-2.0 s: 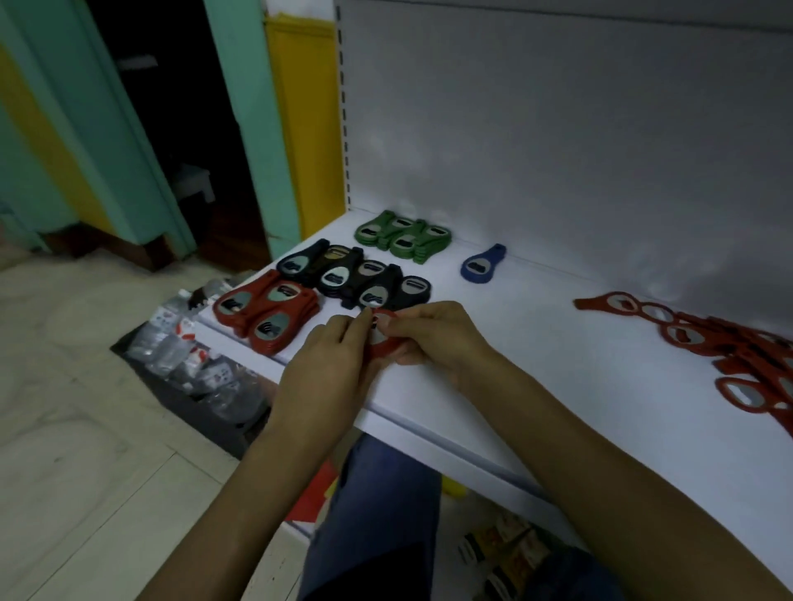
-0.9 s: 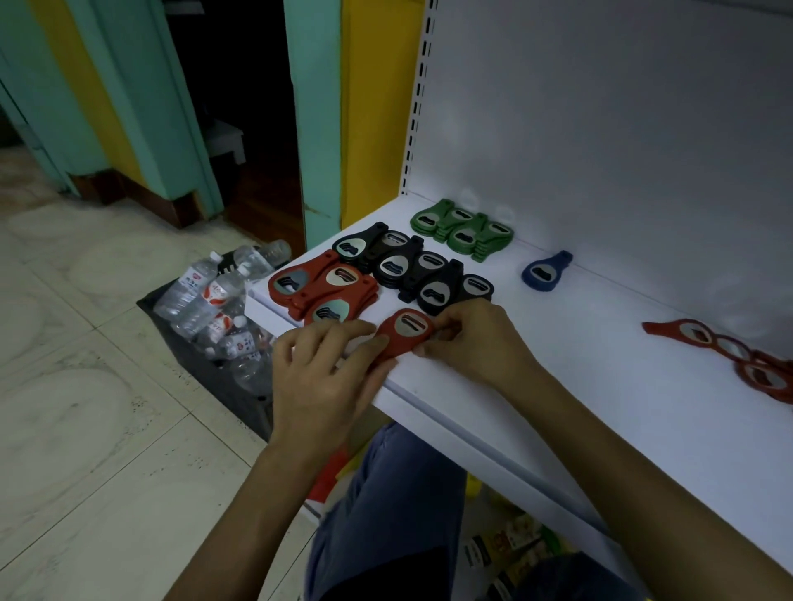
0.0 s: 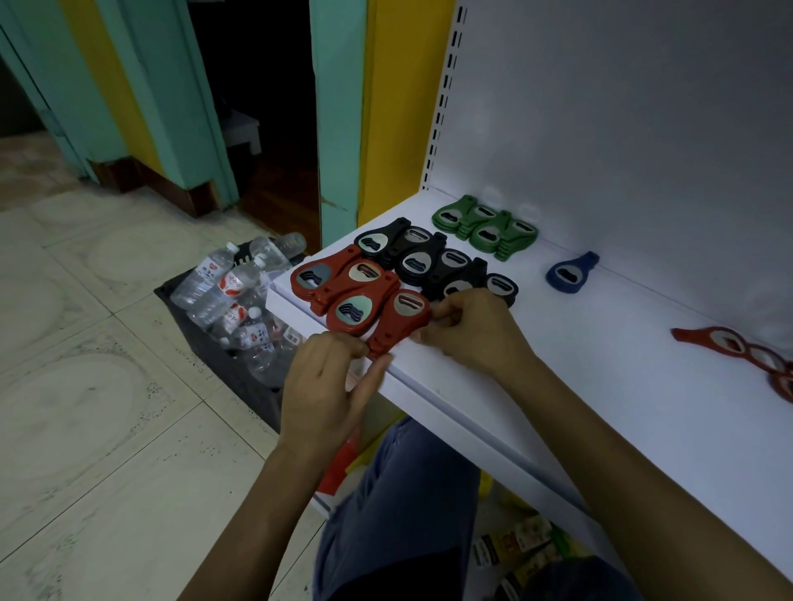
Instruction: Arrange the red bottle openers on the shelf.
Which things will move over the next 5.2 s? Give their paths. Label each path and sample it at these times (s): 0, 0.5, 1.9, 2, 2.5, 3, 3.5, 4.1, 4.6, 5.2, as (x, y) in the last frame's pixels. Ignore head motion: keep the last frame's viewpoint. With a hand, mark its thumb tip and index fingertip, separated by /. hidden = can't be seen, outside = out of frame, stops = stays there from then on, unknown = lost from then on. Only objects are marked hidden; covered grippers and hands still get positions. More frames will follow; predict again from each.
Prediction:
stack of red bottle openers: (399, 318) (396, 315) (387, 305) stops
left hand: (384, 352)/(359, 352) (376, 346)/(351, 350) outside outside outside outside outside outside outside outside
right hand: (409, 332)/(425, 329) (396, 324)/(426, 326) outside outside outside outside outside outside outside outside

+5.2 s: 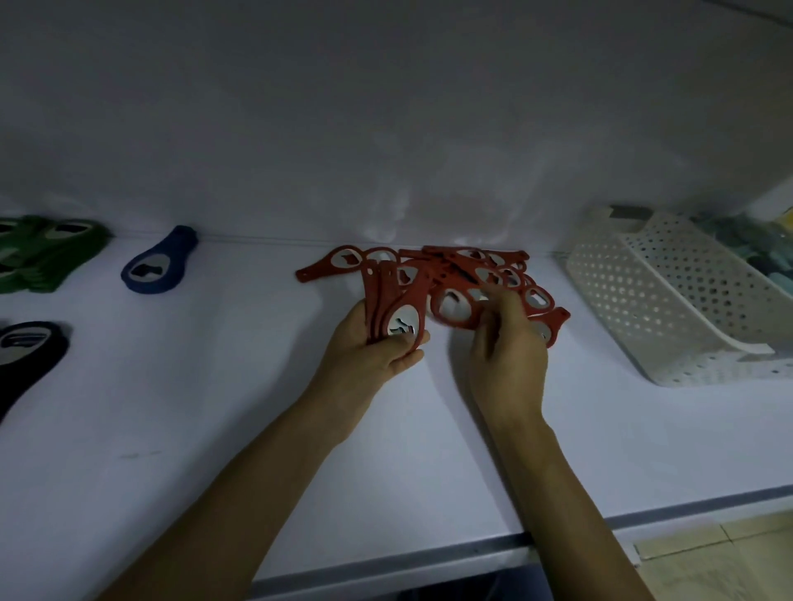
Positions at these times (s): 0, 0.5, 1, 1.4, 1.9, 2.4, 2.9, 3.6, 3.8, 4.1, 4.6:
stack of red bottle openers: (396, 310) (385, 312) (425, 309) (390, 300) (395, 306) (412, 313) (399, 308) (388, 345) (386, 337) (274, 354) outside
left hand: (413, 330)/(413, 292) (398, 297)/(404, 283) (447, 347)/(446, 307) (396, 297)/(404, 282) (412, 316)/(410, 275) (422, 337)/(419, 289) (418, 323)/(415, 281) (394, 371)/(387, 351) (379, 357)/(370, 349) (262, 393)/(241, 345) outside
right hand: (493, 321)/(480, 285) (456, 321)/(462, 281) (475, 296)/(494, 280) (478, 319)/(480, 316) (507, 299)/(485, 305) (497, 317)/(521, 302) (462, 327)/(466, 322) (353, 335)/(355, 318) (348, 315)/(332, 320) (230, 325)/(220, 322) outside

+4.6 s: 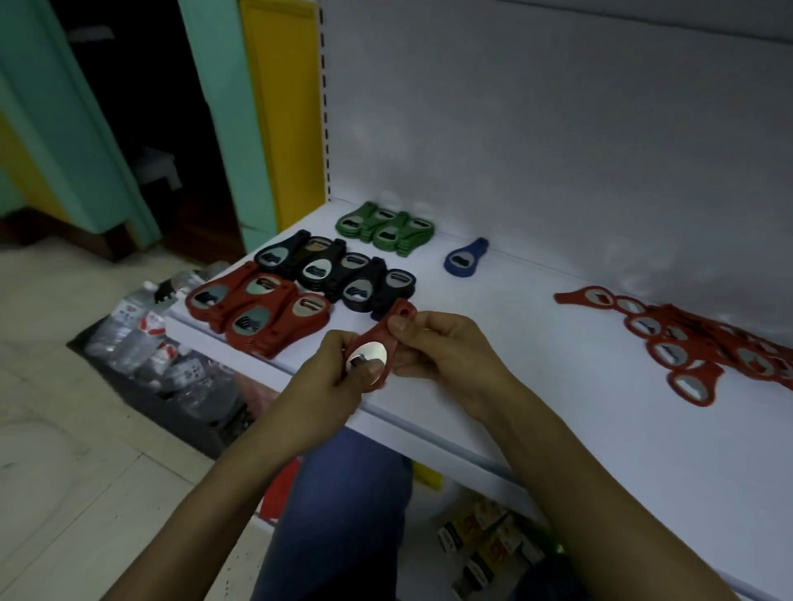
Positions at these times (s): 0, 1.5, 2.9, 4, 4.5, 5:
stack of red bottle openers: (377, 348) (345, 336) (335, 324) (348, 323) stops
stack of red bottle openers: hidden hidden hidden (711, 390) (668, 366) (620, 328)
left hand: (375, 357)/(371, 348) (348, 348)/(334, 308) (330, 342)/(328, 319) (711, 400)/(710, 375) (688, 331)/(690, 355) (623, 321)/(637, 314)
right hand: (388, 321)/(382, 332) (364, 344)/(358, 344) (347, 342)/(344, 336) (692, 402)/(705, 396) (664, 382)/(657, 379) (665, 347)/(670, 351)

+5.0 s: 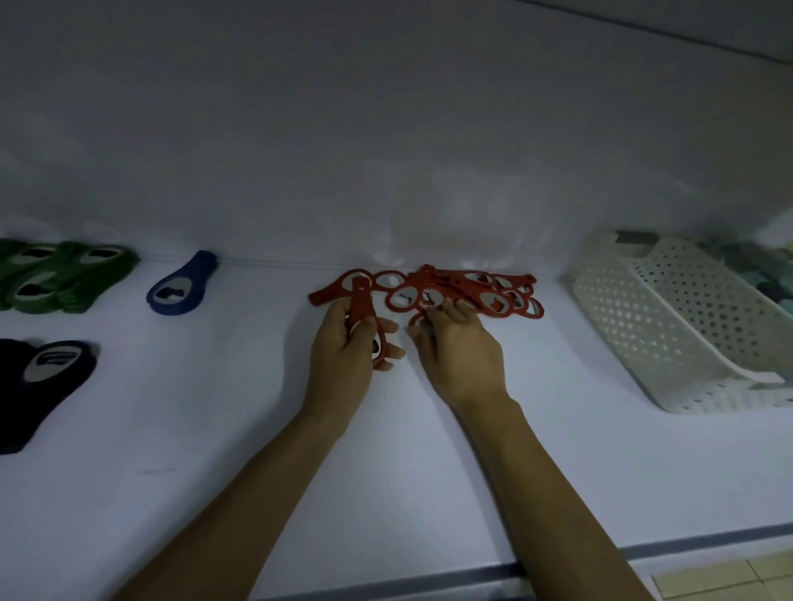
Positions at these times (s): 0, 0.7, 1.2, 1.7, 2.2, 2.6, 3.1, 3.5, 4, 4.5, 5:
stack of red bottle openers: (365, 322) (349, 323) (350, 317) (343, 314) (333, 314) (325, 311) (344, 312) (354, 316) (347, 308) (350, 306) (383, 311)
left hand: (366, 314)/(377, 301) (349, 300)/(354, 283) (356, 303)/(362, 285) (346, 302)/(352, 285) (338, 303)/(343, 284) (336, 302)/(336, 288) (355, 298)/(356, 292) (359, 301)/(356, 293) (377, 310)/(357, 285) (365, 307)/(365, 295) (396, 328)/(393, 308)
right hand: (417, 321)/(427, 320) (398, 299)/(376, 310) (419, 317)/(414, 323) (417, 305)/(417, 316) (382, 247)/(360, 271) (377, 300)/(371, 301) (408, 296)/(397, 307) (411, 300)/(399, 285) (432, 304)/(430, 320) (420, 298)/(416, 290) (399, 301)/(388, 286)

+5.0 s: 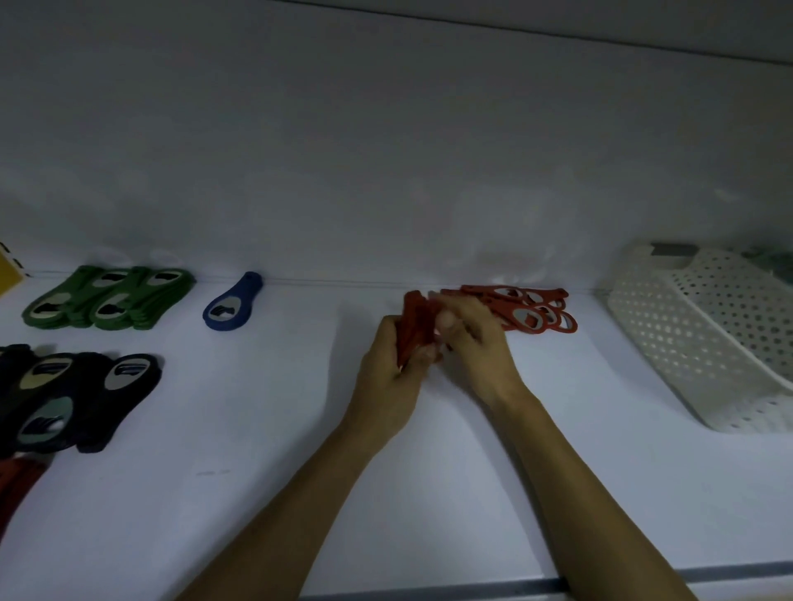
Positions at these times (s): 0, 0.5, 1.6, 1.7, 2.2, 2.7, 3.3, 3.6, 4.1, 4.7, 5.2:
stack of red bottle openers: (416, 326) (428, 335) (65, 512) (56, 515) (34, 515) (37, 520) (52, 496) stops
stack of red bottle openers: hidden hidden hidden hidden hidden hidden hidden hidden (445, 333) (420, 334) (399, 324)
left hand: (428, 342)/(425, 323) (435, 354)/(433, 337) (42, 538)/(32, 526) (40, 545)/(30, 523) outside outside (93, 551)/(77, 499) (406, 389)/(416, 341) (431, 358)/(438, 304) (440, 326)/(443, 301) (417, 316)/(423, 311)
right hand: (431, 317)/(420, 302) (405, 320)/(389, 324) (41, 495)/(33, 496) (43, 509)/(24, 493) (44, 542)/outside (54, 542)/(44, 497) (175, 458)/(154, 436) (423, 381)/(423, 353) (448, 339)/(452, 343) (513, 320)/(510, 318) (426, 320)/(436, 328)

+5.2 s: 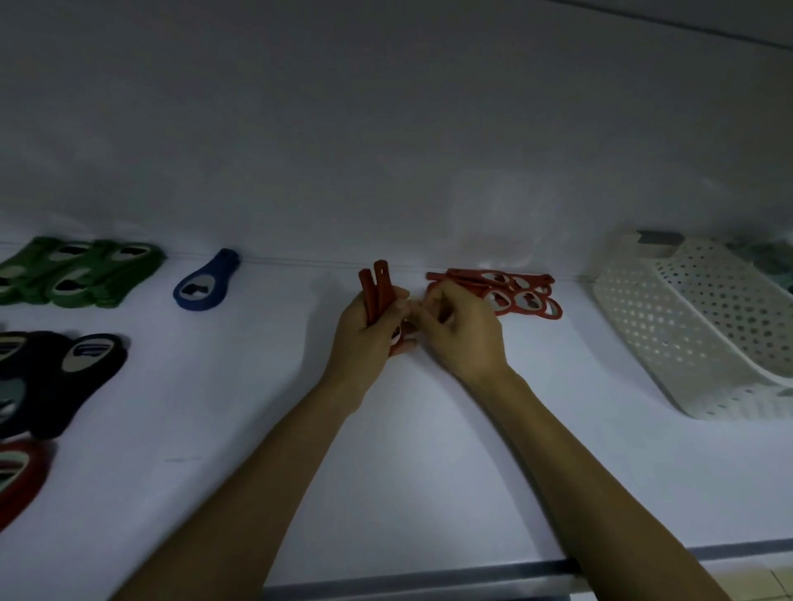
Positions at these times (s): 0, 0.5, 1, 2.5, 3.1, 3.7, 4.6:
stack of red bottle openers: (384, 307) (375, 308) (399, 330) (437, 336) (394, 309) (399, 316) (419, 328)
red bottle opener: hidden hidden hidden hidden hidden (512, 325) (466, 309)
left hand: (403, 299)/(409, 294) (379, 290)/(396, 285) (391, 293)/(424, 306) (444, 356)/(450, 335) (411, 303)/(415, 312) (419, 317)/(425, 300) (442, 323)/(439, 313)
right hand: (412, 304)/(422, 312) (431, 319)/(438, 307) (441, 306)/(433, 290) (418, 319)/(407, 295) (451, 331)/(446, 308) (426, 317)/(443, 339) (472, 307)/(474, 318)

